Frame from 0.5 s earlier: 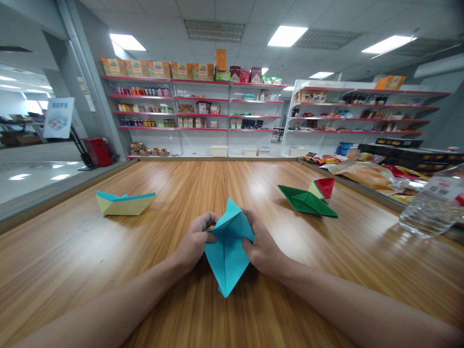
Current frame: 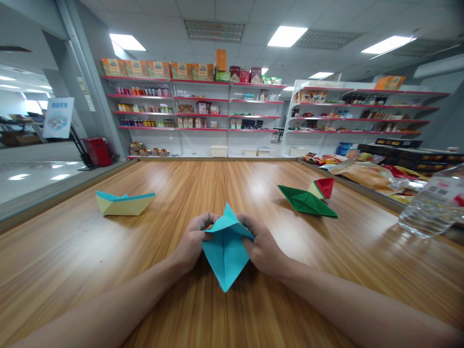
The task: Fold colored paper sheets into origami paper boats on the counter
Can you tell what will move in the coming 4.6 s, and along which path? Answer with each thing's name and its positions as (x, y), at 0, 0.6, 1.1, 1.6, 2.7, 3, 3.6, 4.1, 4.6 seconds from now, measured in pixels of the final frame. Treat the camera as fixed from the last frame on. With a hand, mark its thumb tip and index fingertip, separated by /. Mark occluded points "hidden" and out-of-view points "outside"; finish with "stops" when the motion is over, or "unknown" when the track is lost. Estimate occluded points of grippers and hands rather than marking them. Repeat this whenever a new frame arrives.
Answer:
blue origami paper boat: (226, 247) (224, 250) (228, 254) (234, 241) (233, 244) (235, 245) (238, 242) (237, 245) (237, 252)
left hand: (215, 237)/(218, 228) (215, 237)/(217, 229) (216, 241)/(220, 232) (218, 227)/(227, 216) (231, 232)/(232, 213) (231, 230)/(234, 213) (232, 231)/(231, 213) (232, 230)/(232, 214) (233, 230)/(233, 220)
right hand: (245, 240)/(231, 229) (240, 244)/(227, 242) (231, 243)/(228, 246) (239, 220)/(235, 227) (236, 221)/(236, 229) (237, 221)/(236, 228) (241, 215)/(238, 221) (241, 217)/(241, 224) (237, 223)/(237, 229)

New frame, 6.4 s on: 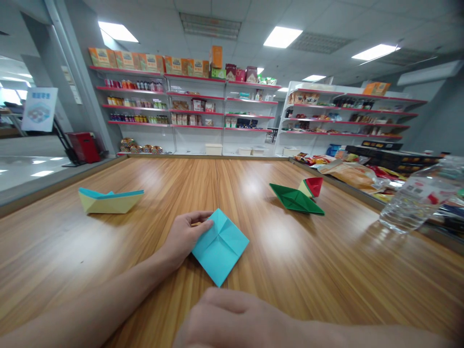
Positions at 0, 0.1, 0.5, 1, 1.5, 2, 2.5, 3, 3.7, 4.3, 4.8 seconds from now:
blue origami paper boat: (220, 246) (219, 247) (217, 248) (223, 226) (215, 226) (213, 223) (216, 222) (218, 219) (215, 219) (220, 258) (223, 263)
left hand: (214, 221)/(215, 214) (215, 221)/(215, 214) (215, 220)/(216, 214) (215, 220)/(219, 213) (211, 217)/(214, 214) (205, 210)/(209, 215) (208, 214)/(213, 214) (218, 227)/(216, 218) (208, 217)/(207, 219) (218, 225)/(205, 245) (220, 224)/(206, 246)

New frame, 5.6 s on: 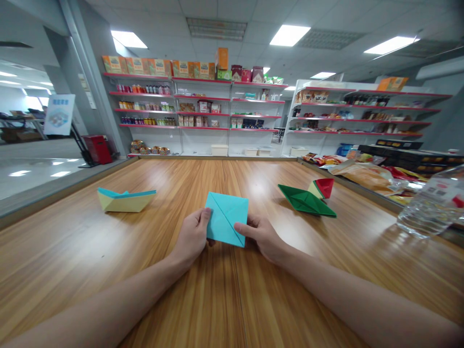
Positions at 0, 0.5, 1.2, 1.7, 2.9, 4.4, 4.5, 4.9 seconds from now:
left hand: (213, 208)/(211, 224) (223, 223)/(223, 220) (223, 224)/(223, 212) (222, 217)/(222, 207) (227, 224)/(228, 215) (228, 221)/(217, 199) (228, 221)/(216, 199) (229, 226)/(224, 201)
right hand: (238, 222)/(237, 230) (240, 216)/(239, 204) (235, 229)/(228, 223) (236, 232)/(228, 210) (233, 224)/(238, 205) (240, 217)/(240, 228) (237, 221)/(238, 223) (230, 231)/(232, 209)

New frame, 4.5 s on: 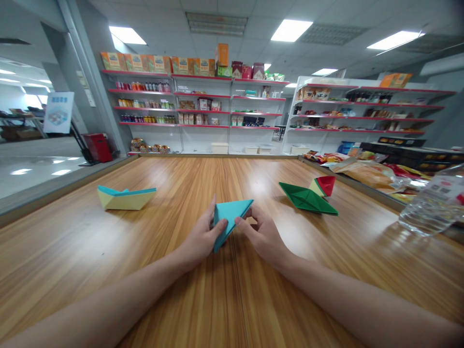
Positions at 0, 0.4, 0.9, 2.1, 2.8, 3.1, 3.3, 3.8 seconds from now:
left hand: (229, 218)/(216, 196) (230, 224)/(225, 198) (229, 228)/(239, 221) (220, 210)/(231, 218) (213, 217)/(224, 202) (212, 220)/(231, 206) (220, 224)/(226, 199) (229, 221)/(226, 220)
right hand: (238, 219)/(239, 221) (231, 229)/(233, 206) (227, 238)/(225, 221) (242, 210)/(239, 226) (246, 210)/(224, 224) (229, 233)/(219, 225) (224, 239)/(222, 228) (222, 247)/(230, 253)

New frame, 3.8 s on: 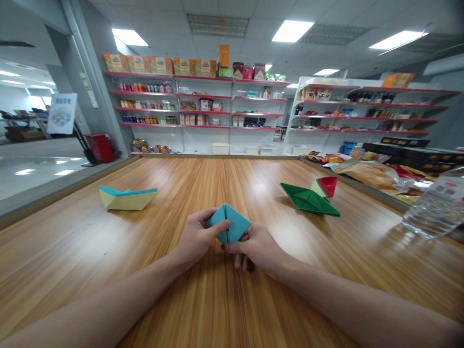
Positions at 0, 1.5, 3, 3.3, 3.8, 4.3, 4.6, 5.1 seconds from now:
blue origami paper boat: (228, 224) (229, 240) (223, 236) (221, 235) (221, 221) (219, 218) (211, 227) (222, 244)
left hand: (230, 222)/(228, 221) (233, 222)/(234, 216) (219, 207)/(221, 213) (214, 204)/(215, 209) (211, 199)/(218, 209) (212, 203)/(224, 212) (212, 203)/(218, 219) (230, 225)/(228, 229)
right hand: (224, 248)/(232, 254) (235, 224)/(231, 214) (238, 222)/(245, 223) (232, 232)/(240, 239) (232, 235)/(234, 250) (229, 243)/(224, 247) (227, 259)/(216, 246) (226, 243)/(234, 258)

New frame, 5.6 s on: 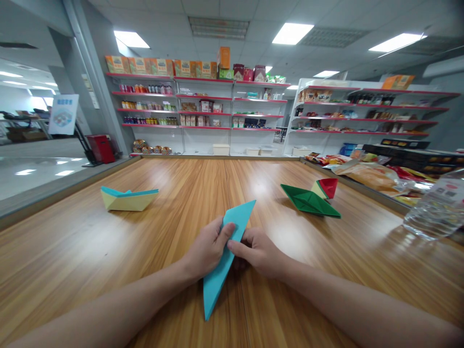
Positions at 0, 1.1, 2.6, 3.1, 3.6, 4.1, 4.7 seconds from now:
blue origami paper boat: (225, 252) (215, 237) (220, 241) (220, 243) (222, 249) (229, 259) (238, 267)
green origami paper boat: (310, 201) (310, 201) (246, 243) (245, 243) (246, 250) (246, 265) (251, 268)
left hand: (235, 224)/(236, 236) (218, 209)/(217, 228) (219, 208)/(216, 225) (221, 209)/(218, 226) (225, 214)/(223, 229) (229, 219)/(237, 222) (252, 240)/(247, 226)
right hand: (227, 243)/(233, 263) (261, 204)/(259, 203) (241, 231)/(239, 228) (243, 226)/(240, 226) (238, 230)/(232, 225) (227, 254)/(221, 244) (233, 249)/(233, 242)

